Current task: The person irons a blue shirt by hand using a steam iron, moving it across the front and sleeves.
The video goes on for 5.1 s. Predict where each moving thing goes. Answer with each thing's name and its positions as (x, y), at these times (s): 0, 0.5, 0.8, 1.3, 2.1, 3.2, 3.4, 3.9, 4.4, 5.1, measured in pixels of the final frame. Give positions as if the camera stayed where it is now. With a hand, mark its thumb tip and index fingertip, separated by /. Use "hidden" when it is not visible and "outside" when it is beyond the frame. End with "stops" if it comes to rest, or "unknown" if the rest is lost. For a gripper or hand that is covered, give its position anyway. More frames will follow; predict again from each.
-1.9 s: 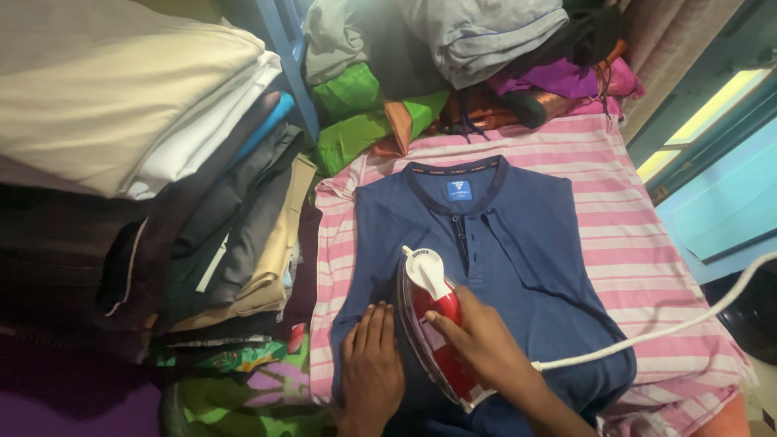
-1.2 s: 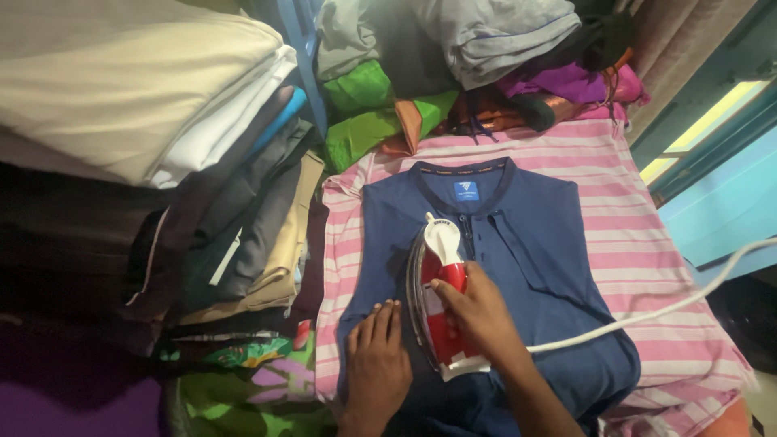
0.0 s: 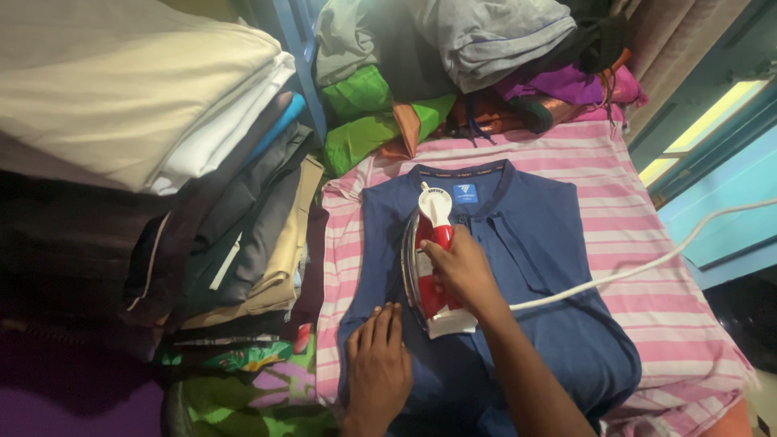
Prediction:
red and white steam iron: (436, 262) (434, 261) (438, 263) (442, 274) (461, 301) (462, 311) (463, 309) (464, 307) (462, 300) (466, 298)
left hand: (403, 346)/(394, 305) (407, 319)/(400, 296) (404, 299)/(399, 298) (401, 297)/(397, 275) (405, 313)/(382, 257) (391, 315)/(383, 258) (391, 318)/(383, 257) (396, 319)/(385, 257) (398, 304)/(383, 241) (388, 321)/(390, 257)
right hand: (424, 241)/(439, 248) (426, 242)/(445, 241) (432, 247)/(450, 235) (439, 263)/(454, 249) (465, 298)/(460, 273) (449, 309)/(474, 293) (449, 302)/(477, 291) (455, 290)/(474, 287) (456, 288)/(471, 285) (455, 279)/(474, 278)

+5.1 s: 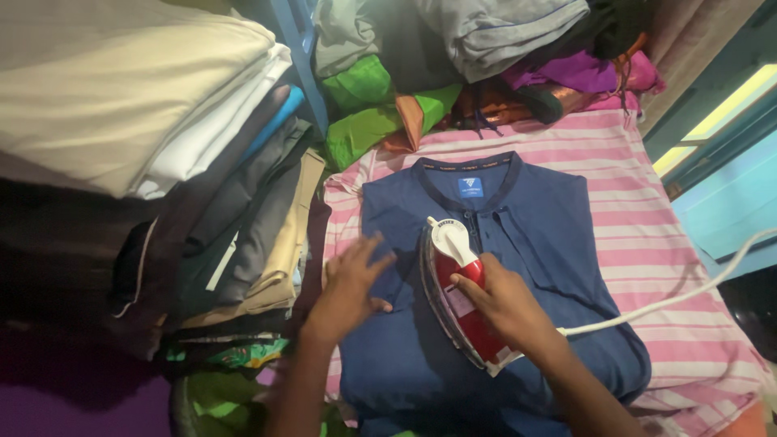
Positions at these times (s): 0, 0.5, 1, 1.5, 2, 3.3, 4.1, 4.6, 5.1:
red and white steam iron: (467, 295) (469, 300) (463, 311) (457, 311) (455, 315) (429, 313) (419, 314) (407, 316) (401, 319)
left hand: (388, 317)/(390, 253) (386, 320)/(390, 313) (362, 318)/(356, 312) (378, 327)/(376, 313) (386, 340)/(382, 328) (370, 337)/(346, 312) (360, 344)/(337, 317) (358, 345)/(332, 318) (347, 347)/(328, 326)
right hand: (455, 277)/(476, 275) (470, 296)/(463, 272) (478, 317)/(437, 273) (473, 313)/(458, 284) (473, 315)/(470, 291) (439, 309)/(432, 289) (429, 312)/(420, 289) (418, 311)/(405, 293) (410, 314)/(399, 295)

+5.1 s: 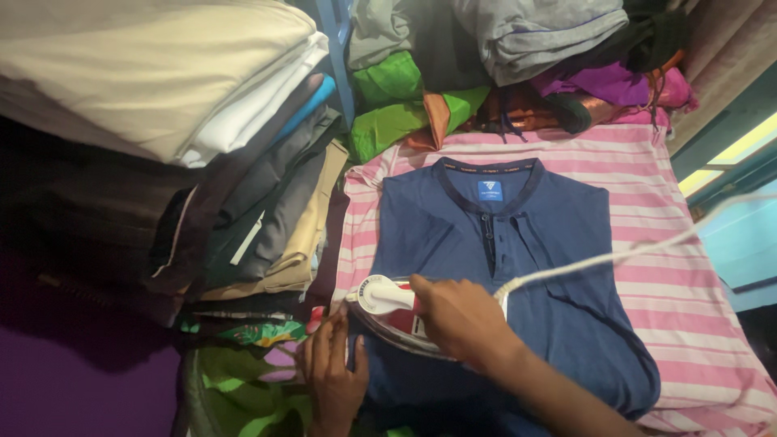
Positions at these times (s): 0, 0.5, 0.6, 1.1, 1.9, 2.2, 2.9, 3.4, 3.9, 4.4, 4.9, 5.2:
red and white steam iron: (418, 316) (419, 324) (419, 326) (423, 337) (427, 354) (437, 347) (451, 325) (441, 296) (436, 287) (424, 269) (427, 261) (427, 259)
left hand: (359, 338)/(342, 314) (356, 343)/(329, 318) (355, 345)/(329, 318) (342, 344)/(336, 333) (344, 348)/(336, 344) (342, 342)/(334, 336) (398, 329)/(386, 297) (403, 335)/(394, 305) (399, 326)/(385, 297) (391, 315)/(383, 292) (393, 310)/(381, 294) (387, 270)/(377, 241)
right hand: (427, 311)/(417, 291) (429, 318)/(421, 297) (428, 318)/(419, 299) (433, 335)/(422, 316) (423, 374)/(428, 344) (433, 370)/(439, 334) (445, 320)/(464, 309) (436, 287)/(450, 274) (425, 276)/(426, 277) (410, 252)/(415, 259) (415, 243)/(420, 247) (417, 244)/(418, 245)

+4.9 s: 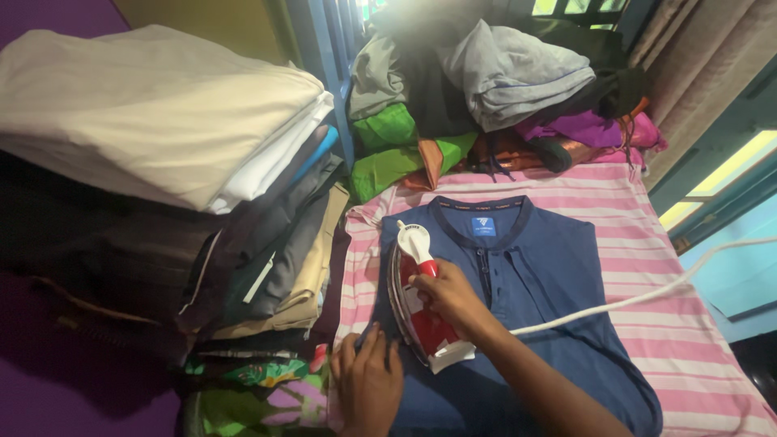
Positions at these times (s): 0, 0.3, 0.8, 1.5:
red and white steam iron: (426, 296) (425, 295) (420, 297) (414, 274)
left hand: (395, 346)/(382, 331) (387, 307)/(377, 279) (382, 317)/(375, 284) (378, 322)/(371, 292)
right hand: (413, 279)/(418, 283) (415, 281)/(416, 281) (413, 285)/(408, 280) (403, 254)/(408, 256)

